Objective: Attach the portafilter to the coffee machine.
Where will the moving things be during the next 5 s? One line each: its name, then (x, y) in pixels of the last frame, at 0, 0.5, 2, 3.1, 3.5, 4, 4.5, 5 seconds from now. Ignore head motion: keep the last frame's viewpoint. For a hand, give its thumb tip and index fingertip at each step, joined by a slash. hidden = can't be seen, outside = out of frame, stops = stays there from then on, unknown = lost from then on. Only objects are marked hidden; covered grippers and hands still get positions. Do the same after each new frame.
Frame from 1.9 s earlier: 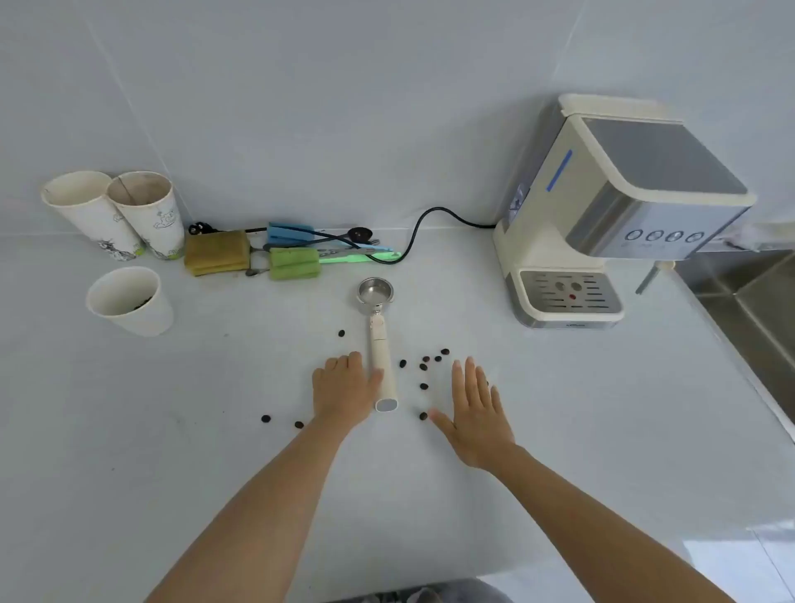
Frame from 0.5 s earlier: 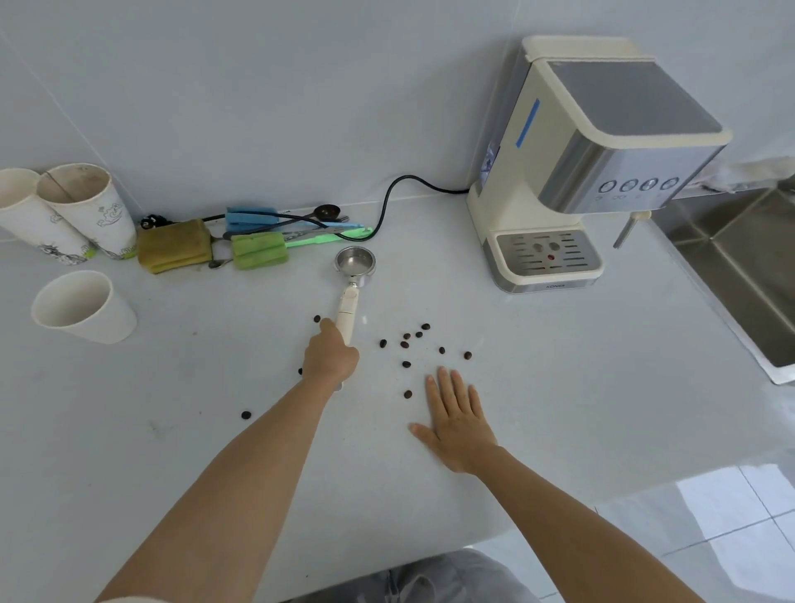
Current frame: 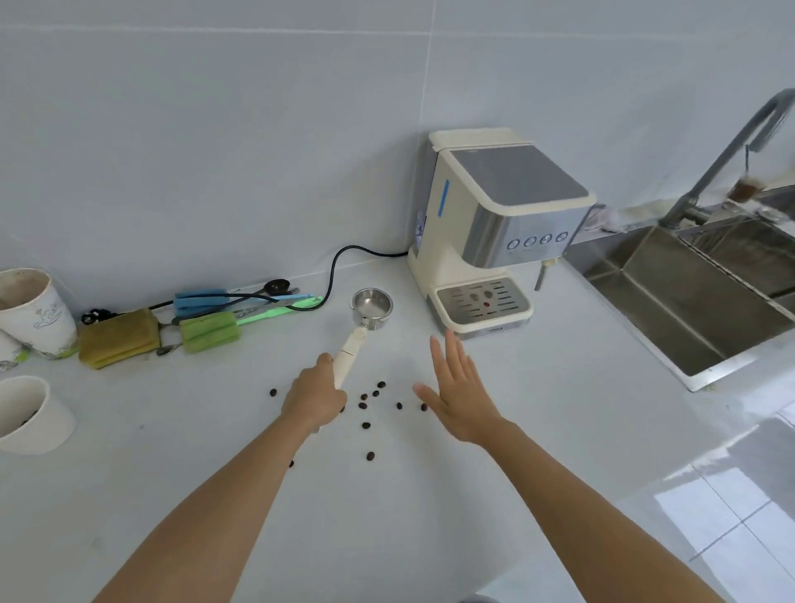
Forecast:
cream-handled portafilter: (353, 348) (443, 320) (451, 284) (467, 286) (488, 289) (504, 293) (512, 284) (514, 284)
left hand: (335, 392)/(329, 369) (423, 357)/(420, 337) (443, 304)/(442, 292) (460, 307)/(460, 290) (487, 315)/(475, 298) (509, 323)/(490, 310) (517, 313)/(498, 302) (525, 302)/(499, 300)
right hand: (412, 380)/(433, 333) (523, 212)/(541, 159) (520, 218)/(509, 185) (520, 221)/(510, 184) (520, 219)/(511, 185) (517, 226)/(504, 192) (517, 218)/(506, 183) (518, 219)/(511, 181)

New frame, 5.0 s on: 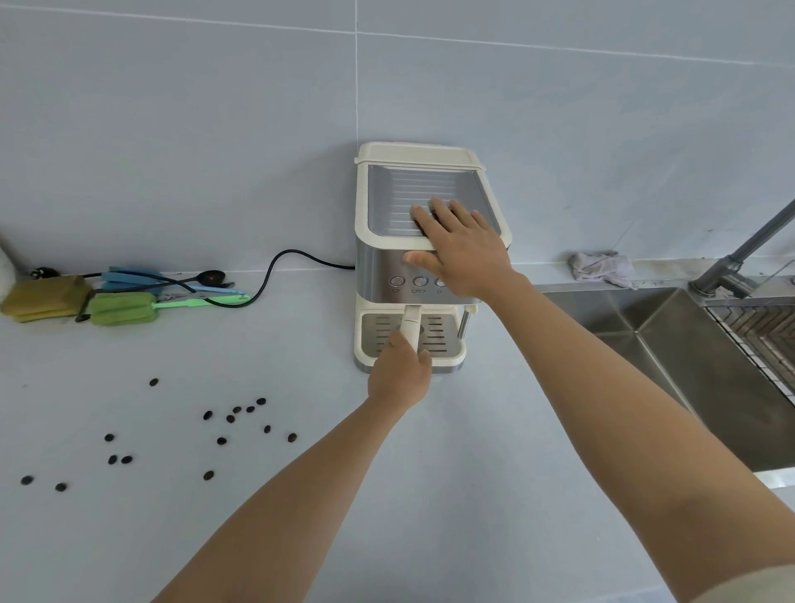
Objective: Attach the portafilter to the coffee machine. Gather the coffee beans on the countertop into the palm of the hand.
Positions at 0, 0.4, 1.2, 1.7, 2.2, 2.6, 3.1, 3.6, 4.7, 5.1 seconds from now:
cream-handled portafilter: (411, 326) (405, 346) stops
dark coffee beans: (209, 430) (209, 430) (209, 430) (209, 430) (209, 430) (209, 430) (167, 438) (159, 434) (178, 433) (158, 448)
left hand: (418, 349)/(397, 340) (378, 347)/(349, 308) (99, 350)/(54, 306) (57, 449)/(22, 408) (56, 491)/(5, 460) (81, 483)/(39, 447) (144, 460)/(126, 422) (159, 451)/(151, 409) (171, 428)/(191, 386) (159, 466)/(175, 415)
right hand: (406, 251)/(416, 207) (385, 261)/(402, 211) (117, 321)/(160, 253) (106, 412)/(172, 350) (210, 467)/(256, 413) (228, 467)/(288, 416) (167, 463)/(199, 415) (148, 453)/(185, 405) (185, 432)/(202, 389) (151, 467)/(168, 416)

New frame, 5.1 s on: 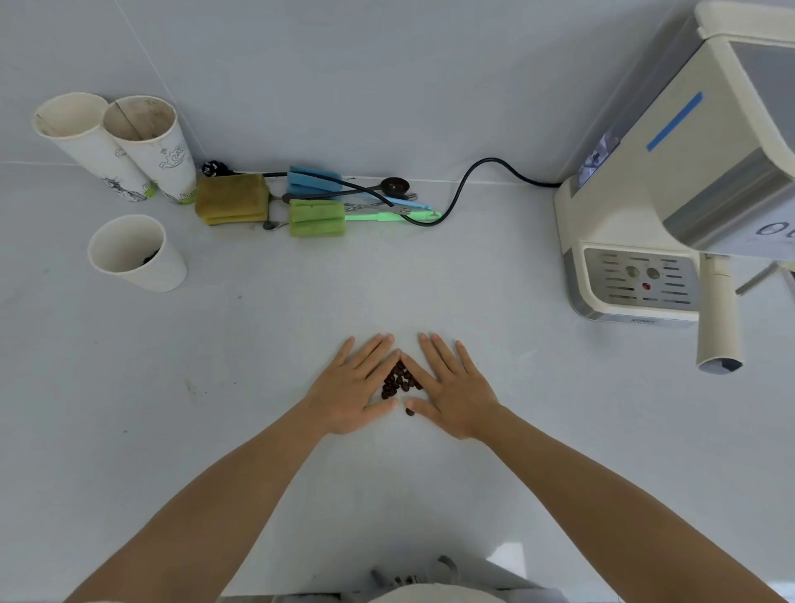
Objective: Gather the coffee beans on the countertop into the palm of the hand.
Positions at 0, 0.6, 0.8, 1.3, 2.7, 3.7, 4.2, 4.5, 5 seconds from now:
dark coffee beans: (400, 379) (394, 388) (389, 385) hidden hidden (350, 465) (350, 469) (356, 464) (361, 444)
left hand: (397, 395)/(396, 343) (319, 371)/(342, 369) (314, 401)/(356, 404) (319, 408)/(364, 409) (388, 391)/(422, 384) (346, 430)/(379, 429) (347, 432)/(381, 433) (353, 427)/(386, 427) (357, 411)/(390, 411)
right hand: (405, 399)/(403, 347) (379, 418)/(368, 374) (383, 407)/(378, 390) (387, 387)/(400, 391) (361, 403)/(386, 424) (432, 413)/(436, 380) (430, 398)/(425, 395) (428, 399)/(428, 400) (440, 399)/(437, 402)

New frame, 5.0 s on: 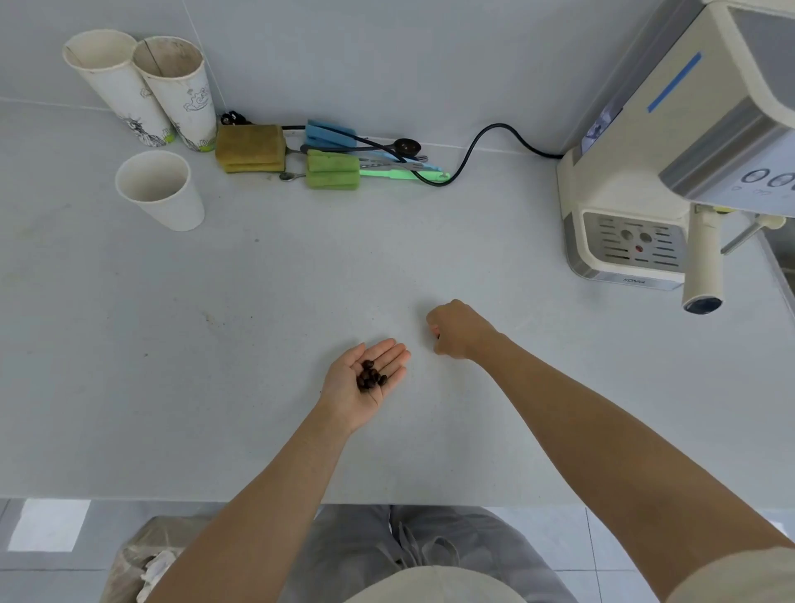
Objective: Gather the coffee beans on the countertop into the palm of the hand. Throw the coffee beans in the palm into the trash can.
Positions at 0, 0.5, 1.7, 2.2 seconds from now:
dark coffee beans: (370, 375) (365, 351) (218, 543) outside
left hand: (367, 347)/(399, 346) (360, 323)/(381, 323) (182, 520)/(186, 489) outside
right hand: (444, 341)/(443, 339) (373, 335)/(374, 334) (202, 485)/(168, 511) outside

